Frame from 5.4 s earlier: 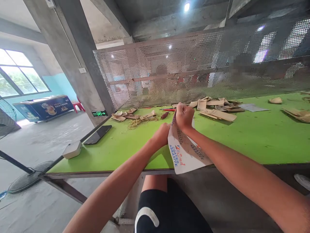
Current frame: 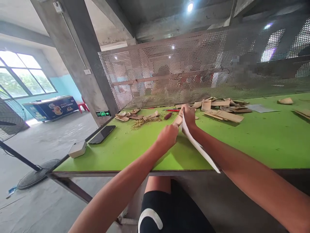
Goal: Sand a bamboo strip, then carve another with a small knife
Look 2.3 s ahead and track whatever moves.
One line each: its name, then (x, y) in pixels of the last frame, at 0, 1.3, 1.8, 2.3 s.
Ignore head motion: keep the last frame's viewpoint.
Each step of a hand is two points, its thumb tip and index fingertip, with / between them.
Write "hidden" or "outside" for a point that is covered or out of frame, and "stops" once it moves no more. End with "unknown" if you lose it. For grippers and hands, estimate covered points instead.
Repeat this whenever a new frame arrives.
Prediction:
white-backed sandpaper sheet: (195, 142) (197, 148) (193, 148) (192, 149)
flat bamboo strip: (178, 122) (172, 122) (169, 126) (167, 126)
left hand: (171, 136)/(174, 129) (171, 131)/(174, 124) (168, 120)/(168, 117) (165, 113)/(166, 118)
right hand: (182, 108)/(185, 113) (179, 104)/(180, 114) (168, 113)/(171, 119) (167, 114)/(170, 119)

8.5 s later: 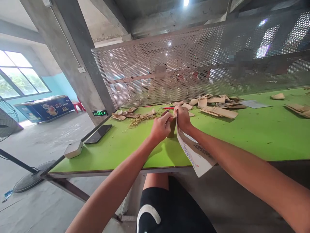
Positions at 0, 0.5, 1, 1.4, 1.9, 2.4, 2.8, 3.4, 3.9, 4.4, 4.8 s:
flat bamboo strip: (172, 126) (173, 126) (174, 125) (172, 127) (170, 129) (171, 128) (172, 127) (164, 124) (163, 124) (166, 124) (167, 126)
left hand: (171, 119)/(173, 123) (172, 119)/(174, 123) (172, 120)/(175, 123) (171, 120)/(174, 123) (170, 120)/(173, 122) (170, 120)/(175, 122) (169, 120)/(174, 121) (160, 114)/(163, 117) (163, 113)/(166, 116) (163, 113)/(165, 118) (169, 115)/(166, 119)

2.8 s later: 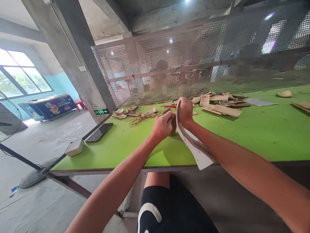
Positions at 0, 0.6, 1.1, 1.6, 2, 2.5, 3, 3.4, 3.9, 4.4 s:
white-backed sandpaper sheet: (192, 142) (190, 142) (192, 141) (191, 143) (190, 143) (191, 142) (191, 143) (188, 145) (195, 136) (193, 136)
flat bamboo strip: (173, 126) (164, 122) (164, 122) (167, 123) (168, 124) (171, 123) (171, 123) (171, 127) (163, 127) (167, 124)
left hand: (170, 118)/(175, 120) (161, 113)/(164, 115) (163, 112)/(167, 114) (164, 111)/(166, 116) (170, 113)/(167, 118) (169, 117)/(168, 114) (169, 114)/(169, 118) (173, 115)/(171, 118) (154, 123)/(154, 120) (174, 134)/(172, 125)
right hand: (181, 103)/(180, 110) (183, 100)/(185, 107) (186, 99)/(188, 106) (184, 100)/(186, 107) (183, 100)/(185, 108) (183, 101)/(185, 108) (183, 101)/(186, 108) (179, 103)/(180, 112) (194, 98)/(194, 104) (195, 99)/(194, 105)

